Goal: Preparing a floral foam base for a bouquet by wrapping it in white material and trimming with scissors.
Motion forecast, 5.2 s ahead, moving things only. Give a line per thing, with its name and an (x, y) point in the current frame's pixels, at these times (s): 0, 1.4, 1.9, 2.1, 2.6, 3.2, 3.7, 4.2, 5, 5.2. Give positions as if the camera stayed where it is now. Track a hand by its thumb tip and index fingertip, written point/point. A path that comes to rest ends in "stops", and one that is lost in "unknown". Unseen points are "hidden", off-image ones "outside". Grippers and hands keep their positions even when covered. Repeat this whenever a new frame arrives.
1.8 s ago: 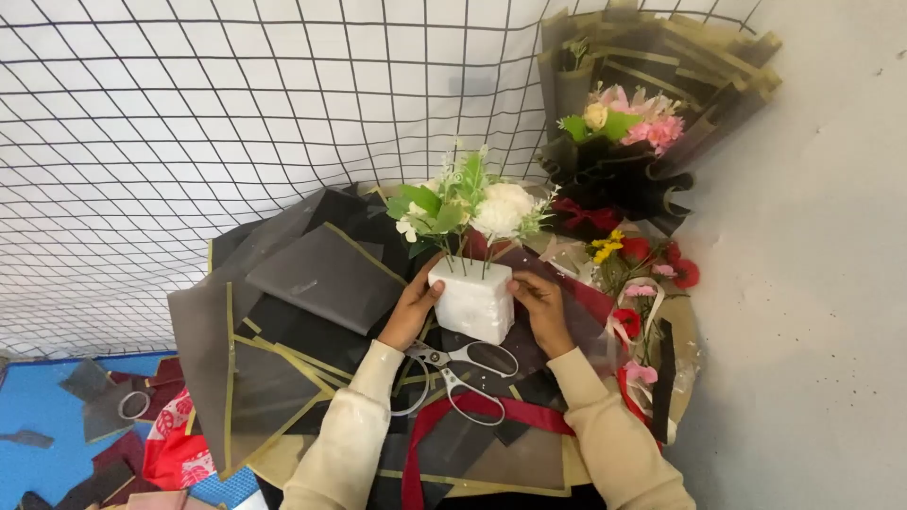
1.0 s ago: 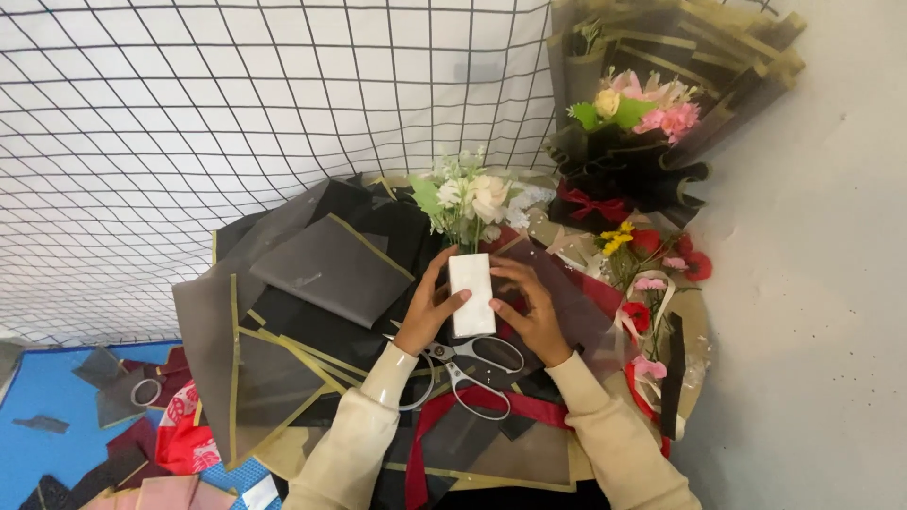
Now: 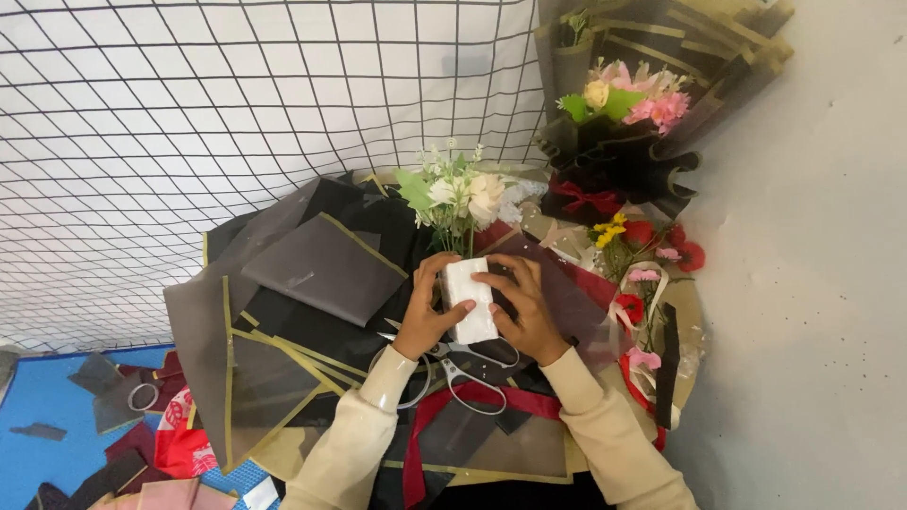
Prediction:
left hand: (475, 299)/(459, 257) (474, 297)/(458, 257) (474, 298)/(457, 257) (477, 298)/(462, 260) (470, 293)/(472, 281) (467, 287)/(468, 275) (464, 284)/(468, 273) (469, 287)/(471, 271) (475, 302)/(457, 258) (479, 312)/(446, 254)
right hand: (489, 304)/(473, 277) (490, 299)/(478, 284) (488, 299)/(477, 277) (491, 300)/(475, 279) (487, 296)/(476, 267) (473, 313)/(470, 265) (479, 315)/(471, 261) (476, 305)/(475, 259) (477, 313)/(505, 254) (486, 305)/(505, 251)

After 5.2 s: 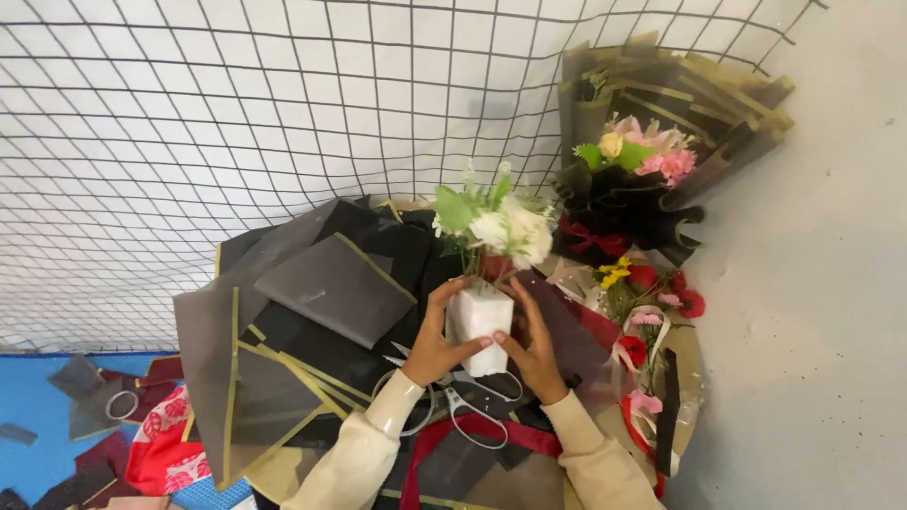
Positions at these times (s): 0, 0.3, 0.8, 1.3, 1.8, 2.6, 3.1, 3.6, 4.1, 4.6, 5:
white foam block with artificial flowers: (483, 295) (472, 297) (481, 295) (484, 301) (485, 303) (483, 298) (487, 298) (490, 297) (483, 292) (460, 276) (458, 276)
silver scissors: (456, 388) (456, 388) (456, 388) (456, 388) (456, 388) (456, 388) (456, 388) (456, 388) (456, 388) (456, 387) (496, 369)
left hand: (489, 339)/(461, 280) (480, 335)/(451, 278) (483, 326)/(462, 281) (470, 282)/(459, 274) (458, 270)/(462, 272) (465, 264)/(465, 260) (465, 258)/(472, 255) (462, 278)/(469, 285) (480, 315)/(452, 272) (460, 297)/(429, 258) (459, 297)/(430, 258)
right hand: (497, 332)/(517, 281) (488, 331)/(493, 306) (501, 317)/(498, 295) (497, 325)/(498, 304) (503, 321)/(500, 303) (507, 318)/(504, 297) (513, 313)/(508, 292) (523, 308)/(514, 288) (525, 299)/(518, 280) (475, 411)/(467, 378) (511, 407)/(501, 359)

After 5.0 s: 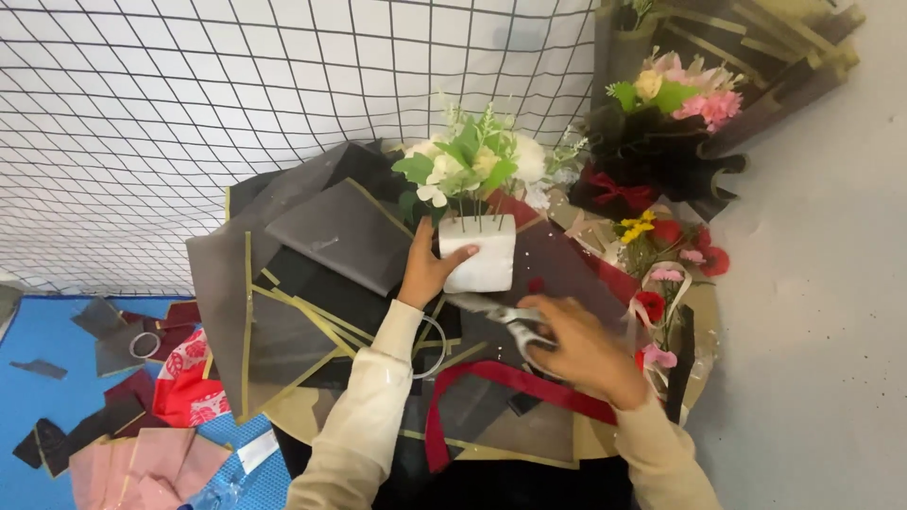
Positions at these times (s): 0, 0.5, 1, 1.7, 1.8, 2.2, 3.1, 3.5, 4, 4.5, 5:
silver scissors: (513, 320) (535, 276) (527, 278) (526, 276) (526, 276) (539, 278) (530, 278) (532, 278) (533, 279) (560, 271) (557, 291)
right hand: (527, 357)/(518, 310) (517, 308)/(538, 273) (522, 310)/(532, 278) (518, 312)/(529, 278) (514, 312)/(530, 280) (517, 303)/(538, 279) (515, 310)/(533, 282) (519, 309)/(534, 281) (514, 309)/(534, 281) (537, 292)/(563, 278) (550, 299)/(571, 285)

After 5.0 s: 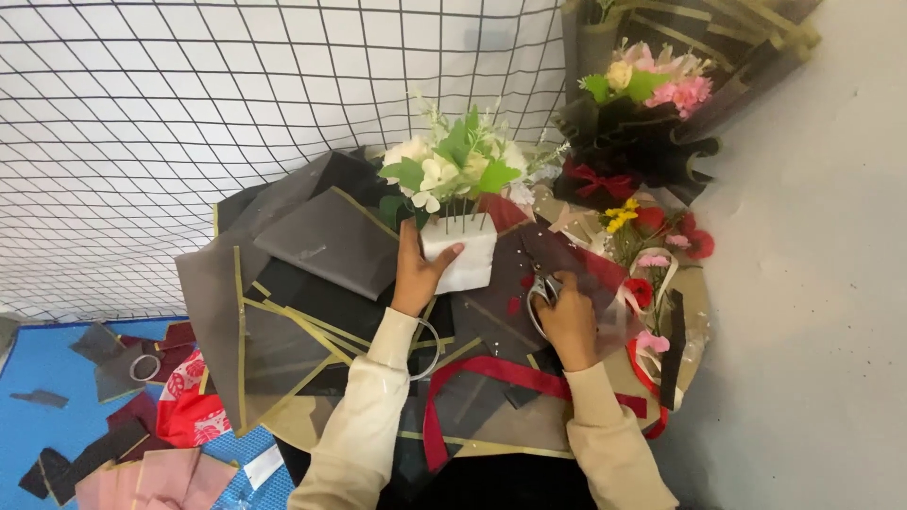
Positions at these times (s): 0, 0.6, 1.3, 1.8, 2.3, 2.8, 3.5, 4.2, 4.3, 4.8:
white foam block with artificial flowers: (458, 227) (464, 236) (470, 235) (478, 240) (479, 246) (483, 247) (478, 243) (482, 244) (485, 246) (493, 253)
silver scissors: (540, 283) (552, 303) stops
left hand: (457, 244)/(429, 212) (465, 251)/(436, 216) (480, 257)/(433, 206) (489, 261)/(454, 225) (483, 265)/(453, 235) (492, 271)/(464, 238) (490, 265)/(447, 216) (496, 269)/(468, 236) (496, 273)/(468, 232) (502, 276)/(476, 243)
right hand: (539, 294)/(559, 278) (511, 248)/(508, 243) (502, 223)/(502, 218) (508, 231)/(515, 219) (518, 223)/(506, 216) (502, 227)/(509, 255) (497, 231)/(498, 225) (509, 231)/(512, 248) (516, 236)/(519, 254) (520, 242)/(524, 257)

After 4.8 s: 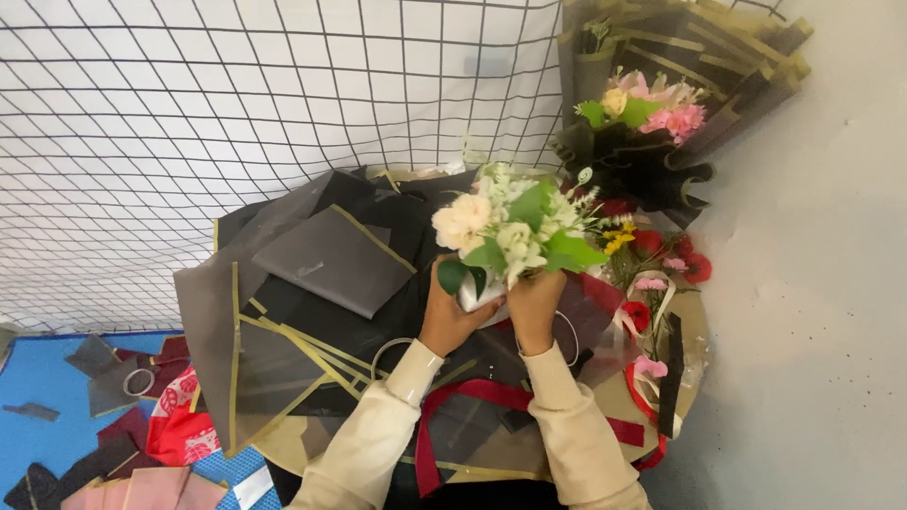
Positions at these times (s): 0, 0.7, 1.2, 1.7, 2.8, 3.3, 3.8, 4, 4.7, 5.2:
left hand: (499, 298)/(473, 264) (482, 283)/(455, 256) (489, 289)/(459, 255) (491, 289)/(446, 235) (492, 291)/(454, 247) (497, 295)/(456, 245) (495, 294)/(461, 251) (498, 293)/(460, 249) (500, 298)/(458, 247) (487, 300)/(457, 260)
right hand: (518, 264)/(522, 279) (540, 247)/(523, 257) (501, 249)/(502, 247) (507, 255)/(502, 271) (502, 254)/(497, 255) (511, 257)/(503, 254) (505, 261)/(504, 257) (511, 253)/(506, 259) (505, 259)/(509, 257) (501, 263)/(507, 257)

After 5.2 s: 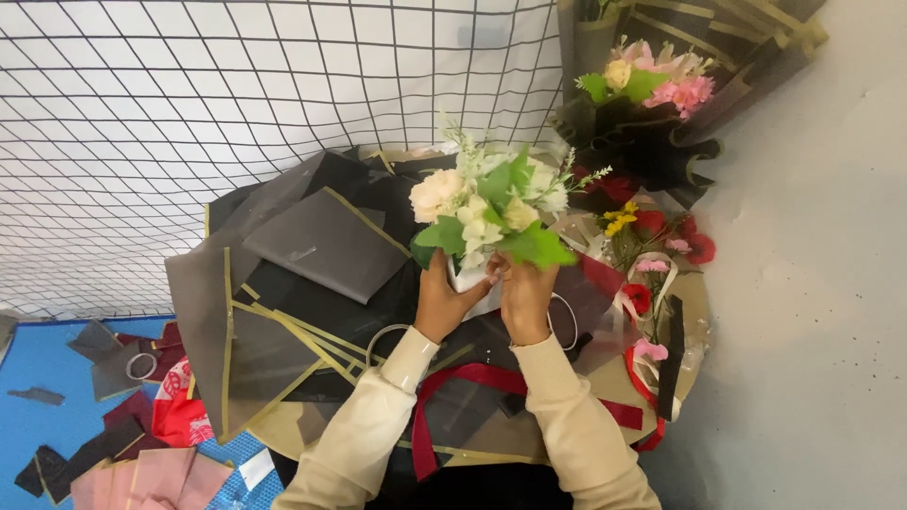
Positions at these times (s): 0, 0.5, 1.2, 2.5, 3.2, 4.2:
right hand: (498, 247)/(505, 241) (497, 246)/(499, 236) (495, 242)/(500, 231) (514, 246)/(513, 255) (515, 242)/(510, 261) (505, 237)/(495, 248)

